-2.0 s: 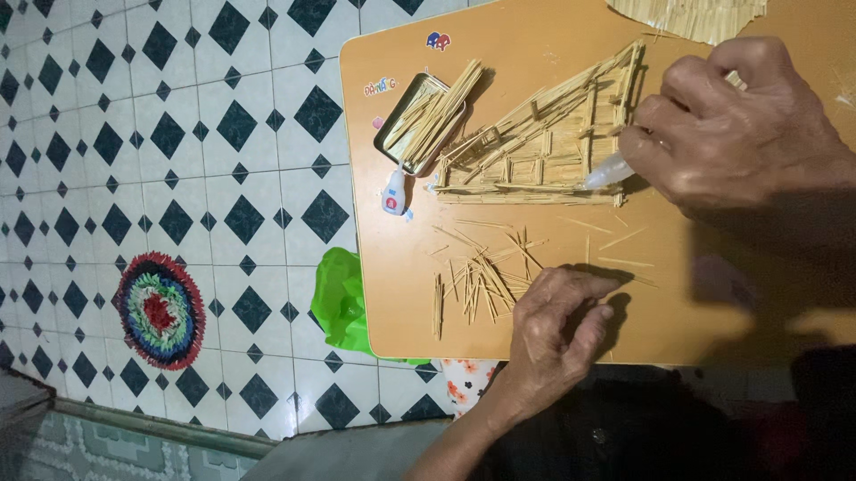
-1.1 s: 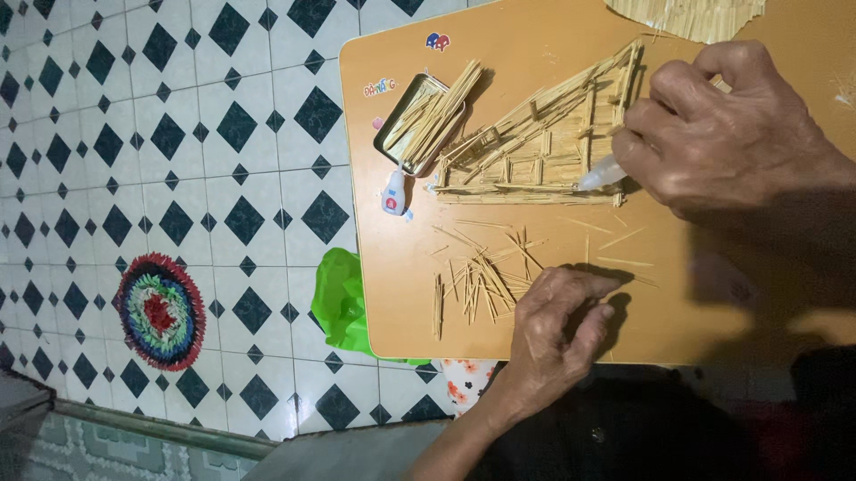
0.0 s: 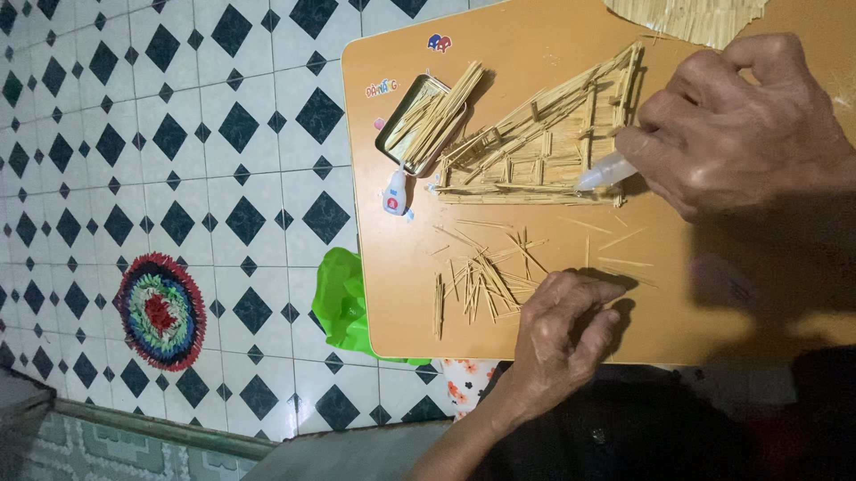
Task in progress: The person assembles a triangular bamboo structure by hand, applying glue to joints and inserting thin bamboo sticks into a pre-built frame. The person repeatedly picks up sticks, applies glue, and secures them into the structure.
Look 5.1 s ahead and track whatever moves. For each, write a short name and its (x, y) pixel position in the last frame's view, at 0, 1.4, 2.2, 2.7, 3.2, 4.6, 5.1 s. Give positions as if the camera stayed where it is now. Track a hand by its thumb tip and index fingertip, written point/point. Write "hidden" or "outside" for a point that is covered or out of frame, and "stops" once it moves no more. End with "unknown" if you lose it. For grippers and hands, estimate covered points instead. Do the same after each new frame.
translucent glue bottle: (610, 171) (612, 180) (611, 180) (609, 189) (608, 181) (623, 187) (519, 303)
left hand: (619, 310)/(625, 287) (622, 312)/(630, 289) (621, 309)/(629, 294) (561, 266)/(560, 232) (563, 271)/(565, 238) (575, 296)/(590, 269) (475, 357)/(458, 323)
right hand: (632, 113)/(655, 138) (653, 132)/(666, 162) (630, 135)/(661, 159) (635, 143)/(664, 171) (641, 144)/(668, 165) (637, 214)/(625, 168) (515, 345)/(507, 303)

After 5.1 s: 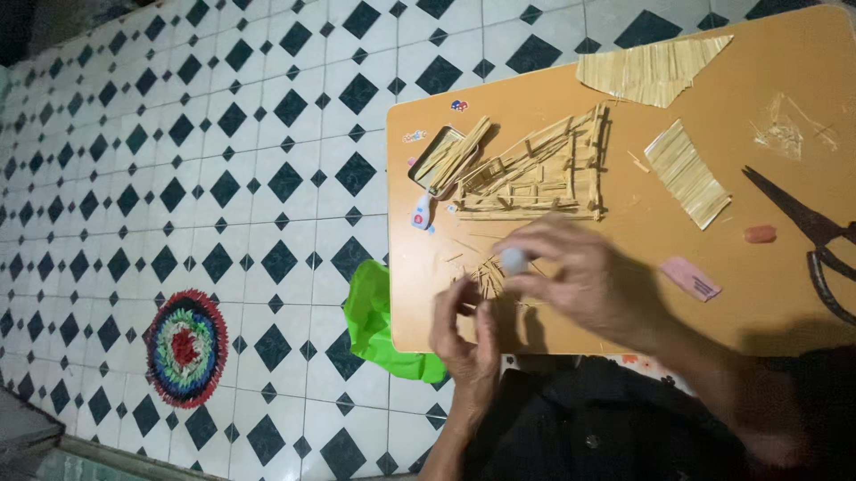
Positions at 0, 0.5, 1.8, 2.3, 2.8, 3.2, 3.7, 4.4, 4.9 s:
translucent glue bottle: (514, 259) (412, 286) (415, 271) stops
thin bamboo stick: hidden hidden hidden hidden hidden hidden hidden (544, 261) (604, 249)
left hand: (481, 302)/(468, 278) (420, 299)/(406, 287) (432, 294)/(400, 268) (433, 281)/(407, 270) (429, 281)/(410, 265) (413, 302)/(404, 292) (496, 326)/(491, 312) (546, 269)/(546, 270) (605, 264)/(603, 264)
right hand: (510, 287)/(503, 255) (407, 305)/(398, 282) (431, 305)/(436, 286) (480, 332)/(480, 326) (619, 290)/(607, 276) (599, 267)/(589, 260) (538, 272)/(546, 272) (549, 276)/(554, 287) (610, 258)/(611, 262)

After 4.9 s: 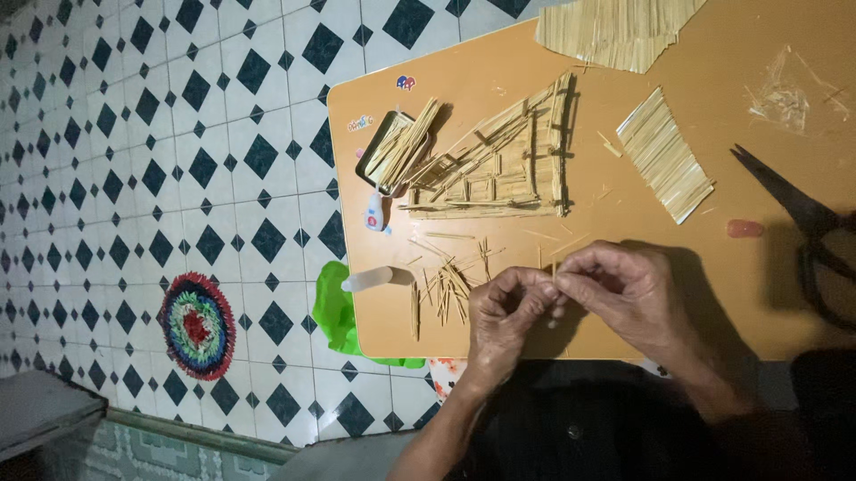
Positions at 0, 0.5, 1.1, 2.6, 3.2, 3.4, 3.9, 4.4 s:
thin bamboo stick: (554, 270) (569, 245) (578, 221) (550, 165) stops
left hand: (553, 289)/(553, 288) (574, 273)/(572, 269) (585, 265)/(583, 262) (593, 289)/(598, 291) stops
right hand: (561, 279)/(562, 284) (578, 255)/(576, 260) (579, 237)/(580, 269) (550, 177)/(558, 197) stops

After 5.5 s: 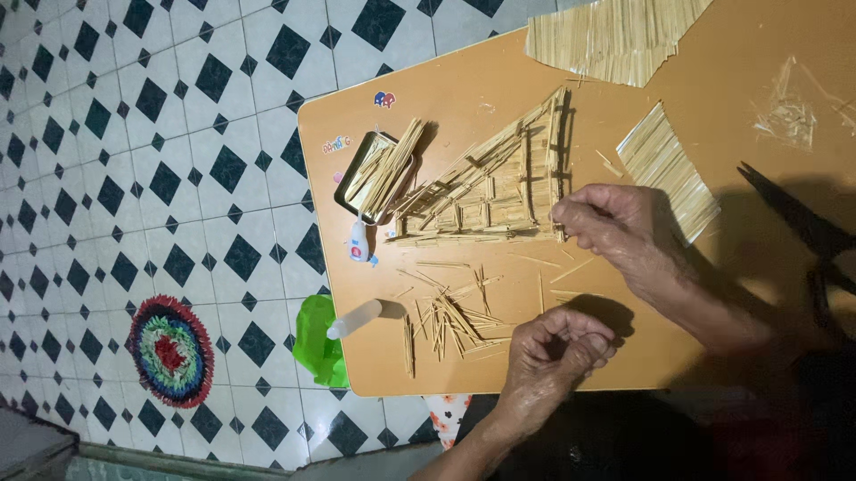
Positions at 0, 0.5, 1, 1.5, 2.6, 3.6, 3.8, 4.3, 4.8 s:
translucent glue bottle: (356, 318) (356, 318) (356, 318) (356, 326) (578, 372) (601, 172) (591, 166) (585, 147) (584, 142)
left hand: (603, 336)/(610, 340) (605, 338)/(612, 342) (390, 354)/(338, 363) (368, 322)/(357, 310) (613, 384)/(577, 340) (569, 352)/(569, 331) (567, 341)/(571, 319) (577, 320)/(582, 301) (574, 316)/(582, 299)
right hand: (559, 210)/(560, 225) (564, 209)/(564, 225) (624, 233)/(608, 227) (636, 278)/(622, 267) (575, 358)/(586, 345) (637, 137)/(650, 145) (636, 133)/(636, 139) (754, 169)/(627, 99) (601, 77)/(623, 97)

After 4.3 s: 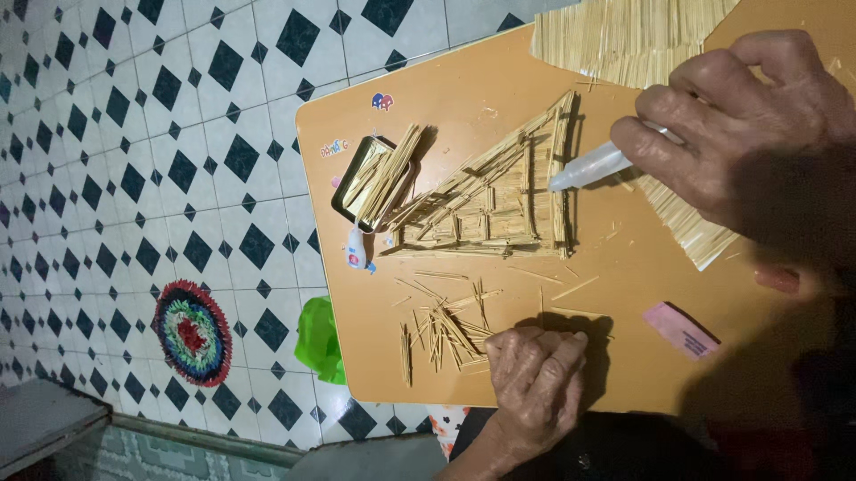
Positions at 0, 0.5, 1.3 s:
right hand: (785, 200)/(640, 120) (611, 97)/(635, 119) (616, 96)/(652, 127)

